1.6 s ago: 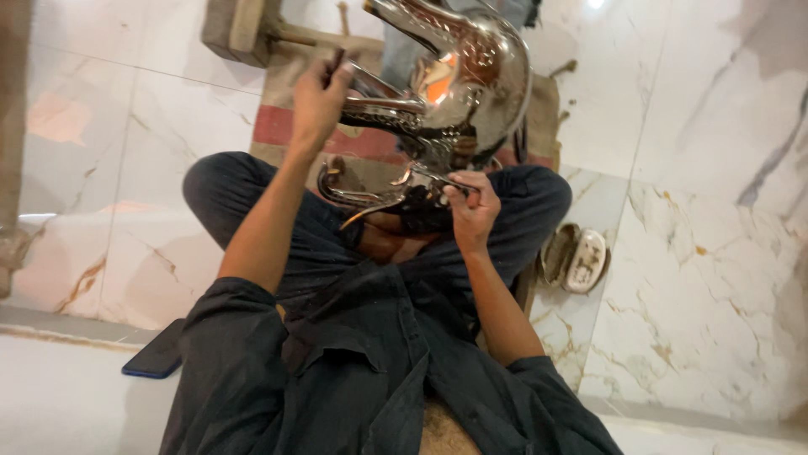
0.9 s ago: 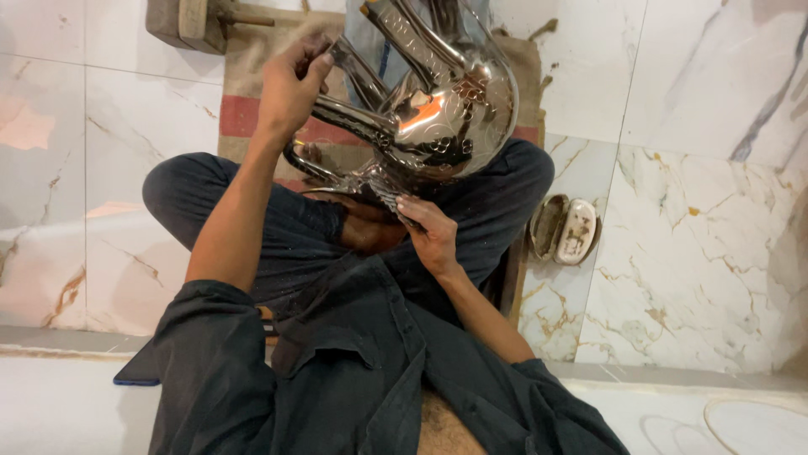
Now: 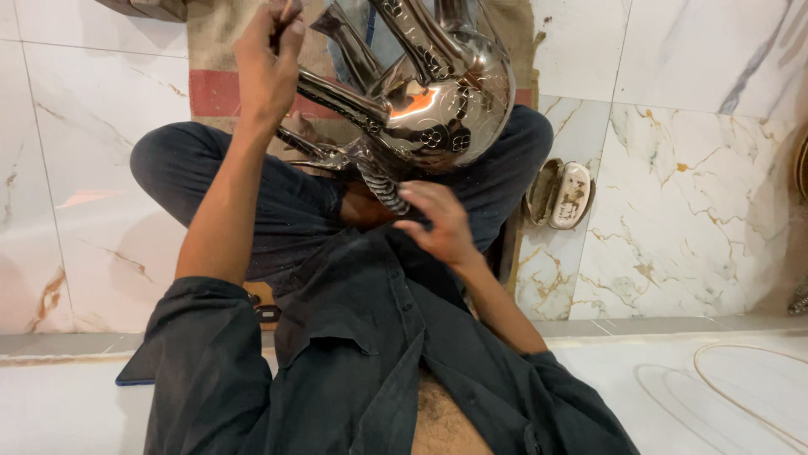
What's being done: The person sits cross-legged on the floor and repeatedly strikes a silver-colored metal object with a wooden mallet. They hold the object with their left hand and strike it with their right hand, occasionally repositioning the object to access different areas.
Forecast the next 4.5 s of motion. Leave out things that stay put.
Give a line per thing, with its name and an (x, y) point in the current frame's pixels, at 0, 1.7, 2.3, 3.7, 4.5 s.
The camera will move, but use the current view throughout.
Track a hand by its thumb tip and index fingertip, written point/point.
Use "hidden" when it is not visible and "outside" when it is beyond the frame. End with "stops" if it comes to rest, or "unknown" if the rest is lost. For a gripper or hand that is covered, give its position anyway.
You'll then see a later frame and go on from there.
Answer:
small metal chisel: (283, 19) (425, 72) (486, 72) (465, 57) (419, 122)
flat wooden mallet stick: (510, 253) (446, 9) (632, 75) (585, 33) (472, 38)
left hand: (299, 8)/(297, 2) (452, 86)/(437, 68) (480, 102)/(492, 65) (478, 83)/(477, 35) (443, 107)/(427, 100)
right hand: (404, 217)/(413, 190) (568, 59)/(582, 5) (629, 126)/(653, 49) (628, 100)/(602, 2) (425, 53)/(366, 8)

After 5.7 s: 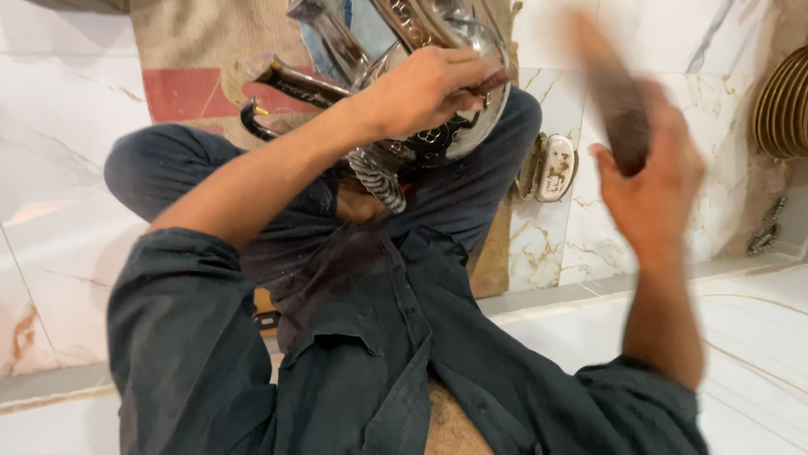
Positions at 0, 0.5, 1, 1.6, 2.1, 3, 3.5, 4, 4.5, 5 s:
small metal chisel: (487, 83) (492, 128) (518, 107) (503, 137) (450, 42) (436, 68) (497, 106) (496, 151) (531, 93) (515, 130)
flat wooden mallet stick: (619, 107) (547, 176) (530, 162) (546, 183) (607, 132) (561, 76) (593, 141) (584, 196) (529, 156) (568, 176)
left hand: (477, 106)/(497, 76) (475, 141)/(511, 131) (496, 123)/(541, 95) (475, 141)/(513, 135) (471, 71)/(471, 45) (451, 89)/(446, 59) (476, 125)/(506, 103) (467, 151)/(503, 145) (503, 120)/(539, 92) (481, 137)/(527, 126)
right hand: (597, 145)/(651, 96) (548, 203)/(590, 186) (508, 196)/(565, 159) (536, 192)/(570, 189) (568, 183)/(625, 136) (605, 110)/(591, 70) (573, 163)/(612, 124) (531, 186)/(575, 183) (500, 189)/(554, 158) (545, 185)/(605, 176)

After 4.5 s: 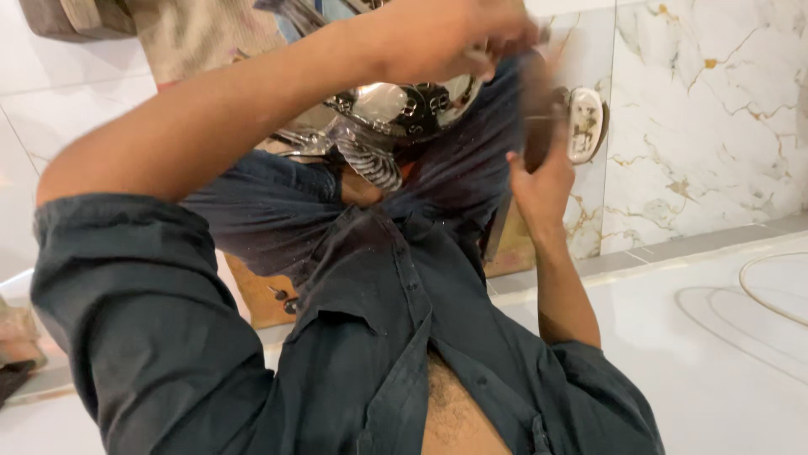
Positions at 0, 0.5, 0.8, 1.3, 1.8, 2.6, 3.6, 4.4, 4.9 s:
small metal chisel: (518, 40) (506, 85) (499, 58) (394, 30) (393, 57) (485, 40) (512, 46) (454, 19) (397, 26)
flat wooden mallet stick: (539, 114) (583, 130) (624, 98) (594, 41) (453, 17) (599, 81) (541, 108) (673, 22) hidden
left hand: (490, 76)/(526, 39) (470, 99)/(519, 79) (475, 84)/(508, 52) (430, 46)/(414, 18) (424, 60)/(404, 46) (464, 73)/(471, 47) (482, 65)/(510, 40) (466, 40)/(460, 20) (427, 33)/(399, 14)
right hand: (511, 154)/(566, 112) (560, 144)/(626, 124) (567, 129)/(624, 92) (603, 85)/outside (572, 42)/outside (611, 114)/(657, 43) (537, 147)/(590, 97) (638, 71)/outside unknown

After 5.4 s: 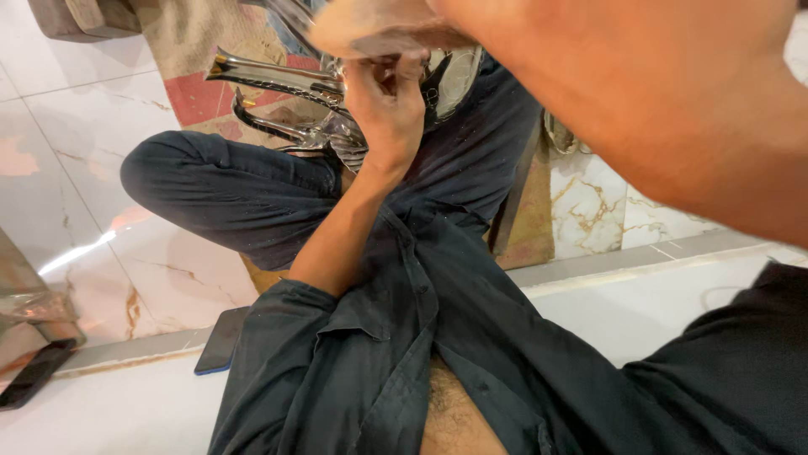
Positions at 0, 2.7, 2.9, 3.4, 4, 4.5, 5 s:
small metal chisel: (385, 66) hidden (418, 41) (398, 40) (410, 40) hidden hidden
flat wooden mallet stick: hidden (652, 6) (575, 17) (558, 22) (604, 27) (645, 31) (536, 94)

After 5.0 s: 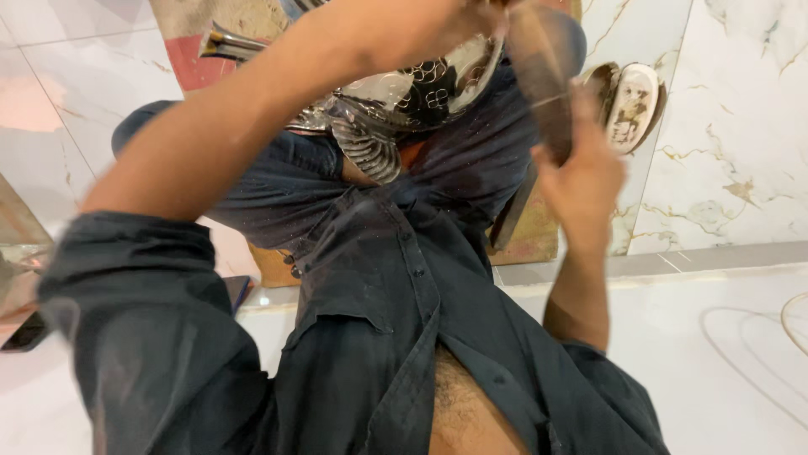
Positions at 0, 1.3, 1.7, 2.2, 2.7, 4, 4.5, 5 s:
silver metal elephant statue: (417, 88) (417, 88) (417, 88) (417, 88) (375, 66) (280, 85) stops
small metal chisel: hidden (547, 9) (553, 4) hidden hidden outside outside outside
flat wooden mallet stick: (545, 88) (654, 84) (716, 74) (670, 61) (660, 139) (595, 4) outside (798, 16)
left hand: (490, 35)/(493, 23) (514, 37)/(519, 23) (520, 39)/(517, 24) unknown
right hand: (541, 142)/(600, 73) (624, 133)/(708, 80) (640, 129)/(743, 58) (639, 127)/(721, 54) (565, 129)/(679, 97) (649, 64)/outside (686, 15)/outside (722, 57)/outside

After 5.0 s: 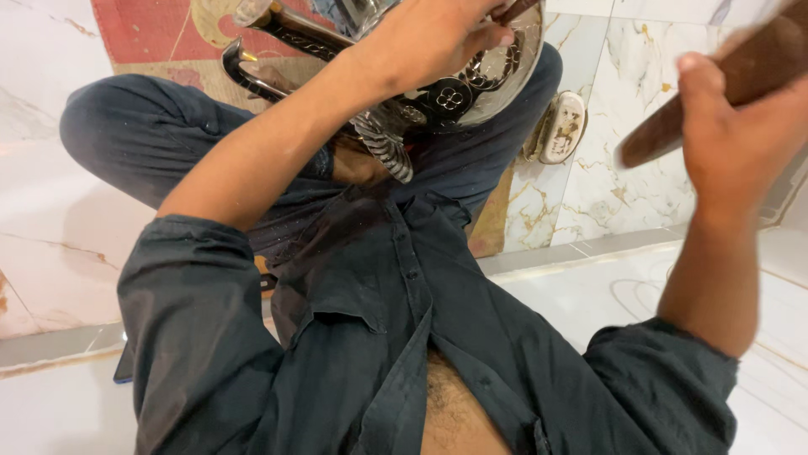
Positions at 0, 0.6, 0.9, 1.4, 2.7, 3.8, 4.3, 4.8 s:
small metal chisel: (511, 11) (529, 85) (532, 55) (461, 18) (501, 19) hidden (423, 42) (457, 30)
flat wooden mallet stick: (732, 82) (625, 169) (654, 117) (653, 23) (742, 37) (623, 19) (569, 39) (646, 30)
left hand: (503, 40)/(508, 8) (505, 87)/(544, 77) (504, 74)/(550, 50) (481, 24)/(468, 16) (508, 42)/(504, 24) (467, 35)/(449, 28) (454, 37)/(439, 34) unknown
right hand: (679, 101)/(701, 34) (582, 163)/(636, 144) (603, 152)/(670, 119) (669, 77)/(697, 8) (688, 103)/(748, 15) (665, 64)/(680, 17) (665, 83)/(666, 38) (680, 80)/(682, 17)

